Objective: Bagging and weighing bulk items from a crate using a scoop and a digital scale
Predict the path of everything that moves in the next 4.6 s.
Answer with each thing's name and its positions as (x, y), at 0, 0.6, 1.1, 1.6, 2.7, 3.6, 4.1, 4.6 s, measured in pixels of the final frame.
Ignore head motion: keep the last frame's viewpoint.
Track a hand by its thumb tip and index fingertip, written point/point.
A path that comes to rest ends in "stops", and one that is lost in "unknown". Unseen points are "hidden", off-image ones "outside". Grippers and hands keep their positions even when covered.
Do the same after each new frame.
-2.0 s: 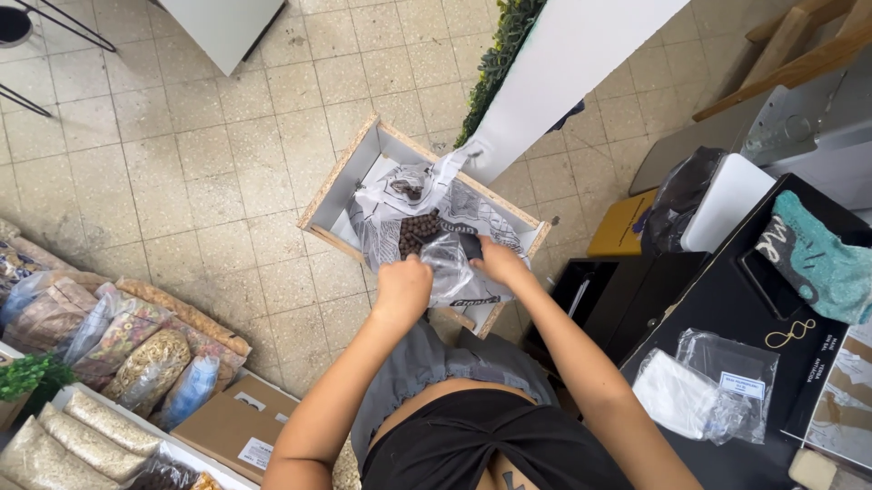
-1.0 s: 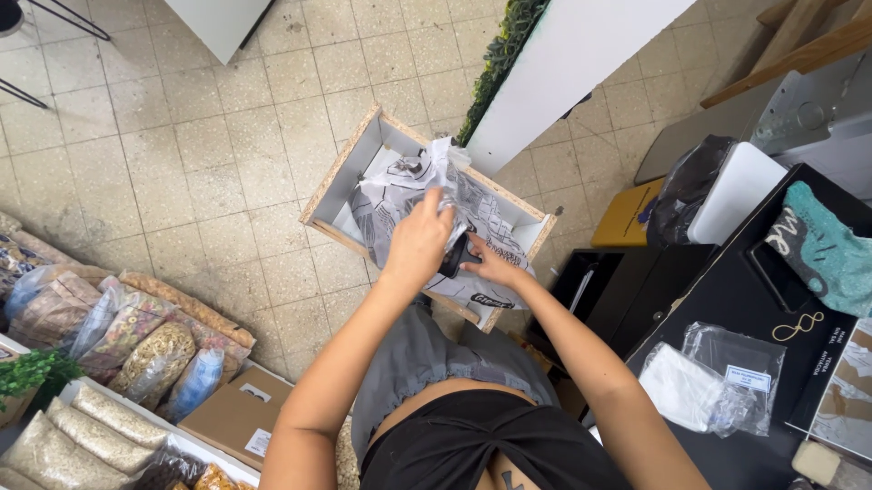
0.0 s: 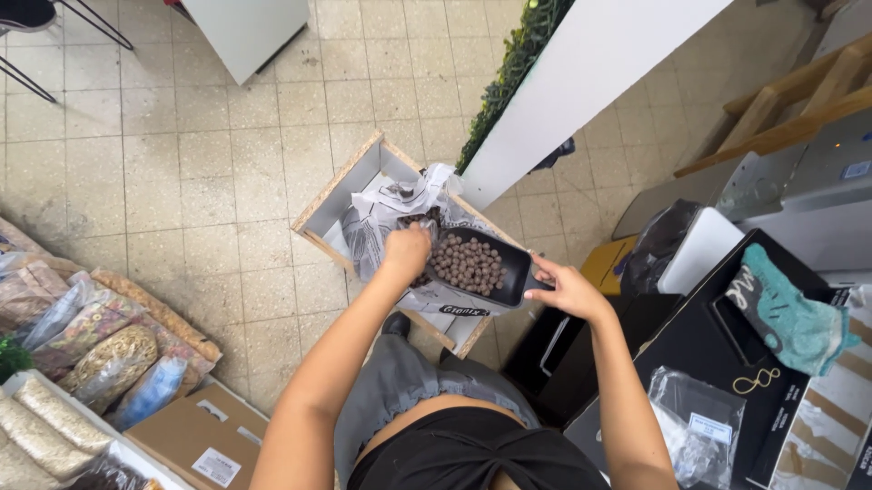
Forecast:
black plastic scoop: (482, 267) (469, 270) (472, 265) (438, 270) (432, 272) (473, 267) (461, 272) (473, 269)
small clear plastic bag: (425, 242) (421, 262) (428, 252) (418, 221) (422, 207) (416, 258) (413, 266) (410, 227)
left hand: (415, 250)/(420, 239) (416, 270)/(431, 242) (417, 254)/(433, 236) (403, 224)/(409, 204) (409, 210)/(420, 173) (408, 262)/(440, 229) (409, 268)/(441, 232) (403, 233)/(403, 208)
right hand: (528, 296)/(528, 256) (500, 301)/(512, 257) (505, 297)/(519, 254) (468, 293)/(473, 256) (458, 289)/(453, 264) (522, 289)/(520, 259) (505, 291)/(511, 266) (503, 296)/(516, 287)

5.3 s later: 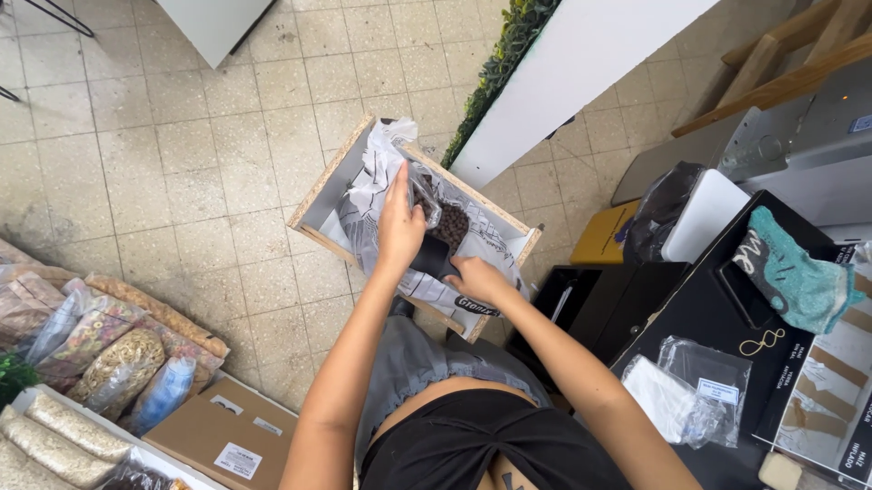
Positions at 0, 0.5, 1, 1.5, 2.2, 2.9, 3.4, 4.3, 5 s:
black plastic scoop: (433, 256) (435, 261) (470, 268) (485, 255) (466, 257) (453, 250) (445, 244) stops
small clear plastic bag: (425, 199) (426, 201) (425, 207) (425, 241) (421, 247) (434, 228) (553, 311) outside outside
left hand: (417, 209)/(405, 158) (417, 209)/(410, 159) (408, 214)/(419, 165) (420, 253)/(447, 213) (410, 262)/(435, 218) (420, 221)/(456, 186) (564, 291)/(613, 305) outside outside
right hand: (447, 279)/(451, 265) (455, 285)/(451, 274) (517, 292)/(510, 281) (544, 285)/(536, 269) (521, 273)/(526, 265) (468, 261)/(469, 245) (593, 319)/(588, 295) outside outside

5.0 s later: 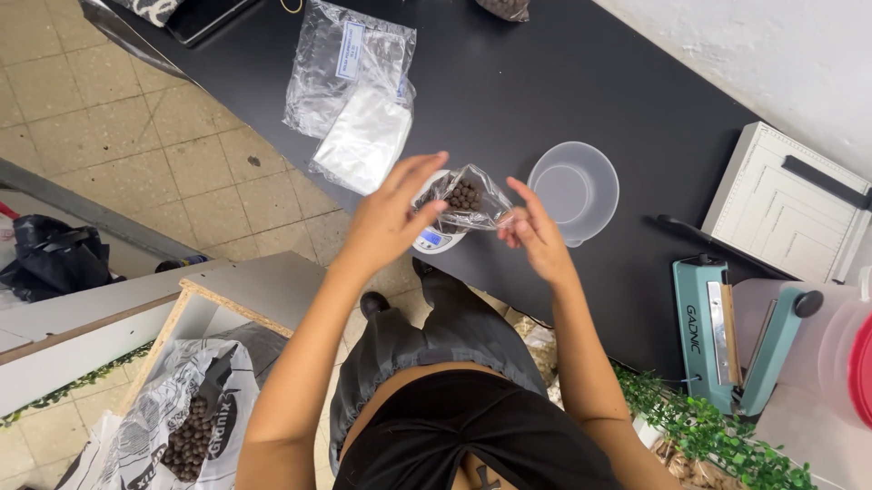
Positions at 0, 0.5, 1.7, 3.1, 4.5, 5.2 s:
black plastic scoop: (217, 376) (217, 376) (217, 376) (219, 419) (207, 410) (214, 409)
large printed Granix cereal sack: (184, 422) (184, 422) (207, 418) (196, 429) (192, 435) (196, 427)
left hand: (441, 203)/(448, 156) (380, 229)/(380, 190) (271, 444)/(274, 444) outside outside outside
right hand: (516, 220)/(508, 182) (520, 233)/(534, 181) (190, 443)/(185, 447) (217, 440)/(204, 428) (199, 418)/(197, 413) (203, 416)/(202, 411)

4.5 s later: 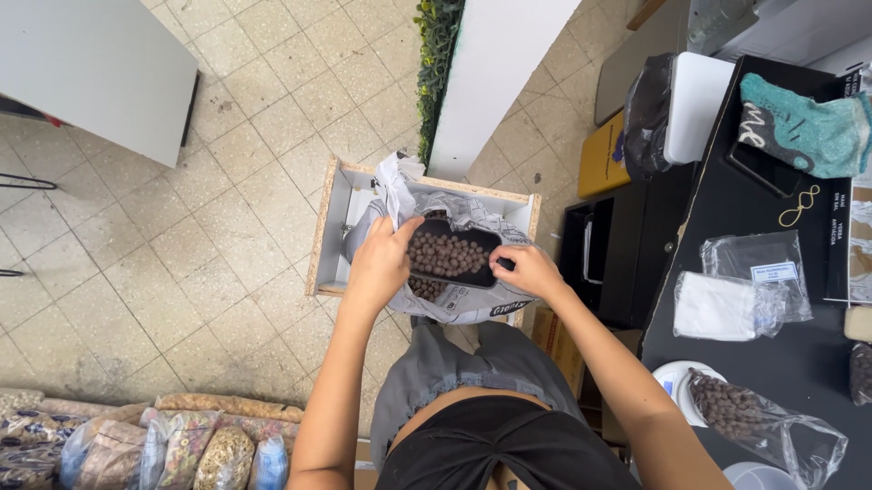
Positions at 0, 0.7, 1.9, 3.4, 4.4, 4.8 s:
black plastic scoop: (452, 255) (458, 261) (505, 282) (763, 486) outside outside
small clear plastic bag: (756, 421) (756, 421) (756, 421) (774, 416) (793, 423) (811, 433)
left hand: (398, 254)/(418, 222) (400, 251)/(424, 232) (444, 265)/(447, 240) (776, 423)/(798, 425) (779, 426)/(820, 430) (793, 437)/(822, 439)
right hand: (491, 266)/(491, 262) (499, 271)/(498, 267) (546, 347)/(562, 301) outside outside outside

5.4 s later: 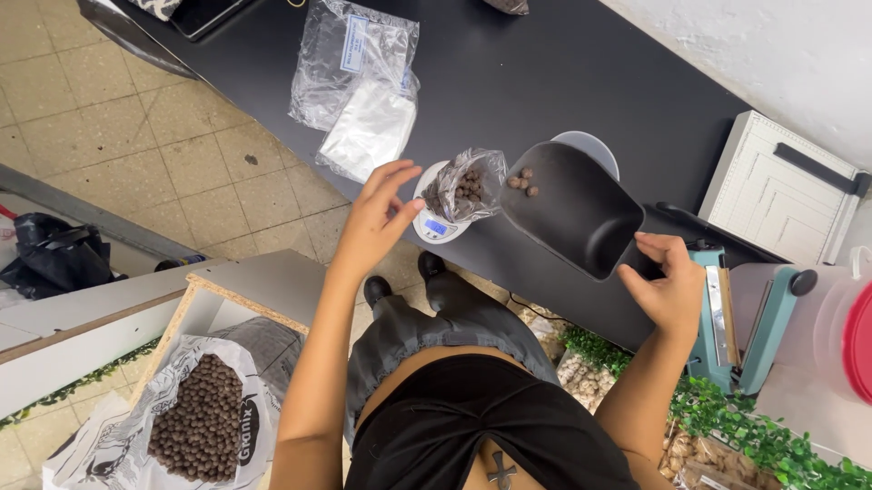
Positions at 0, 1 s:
black plastic scoop: (572, 208) (536, 217)
left hand: (422, 200)/(420, 172) (464, 230)/(449, 157)
right hand: (622, 267)/(643, 241) (589, 267)/(598, 239)

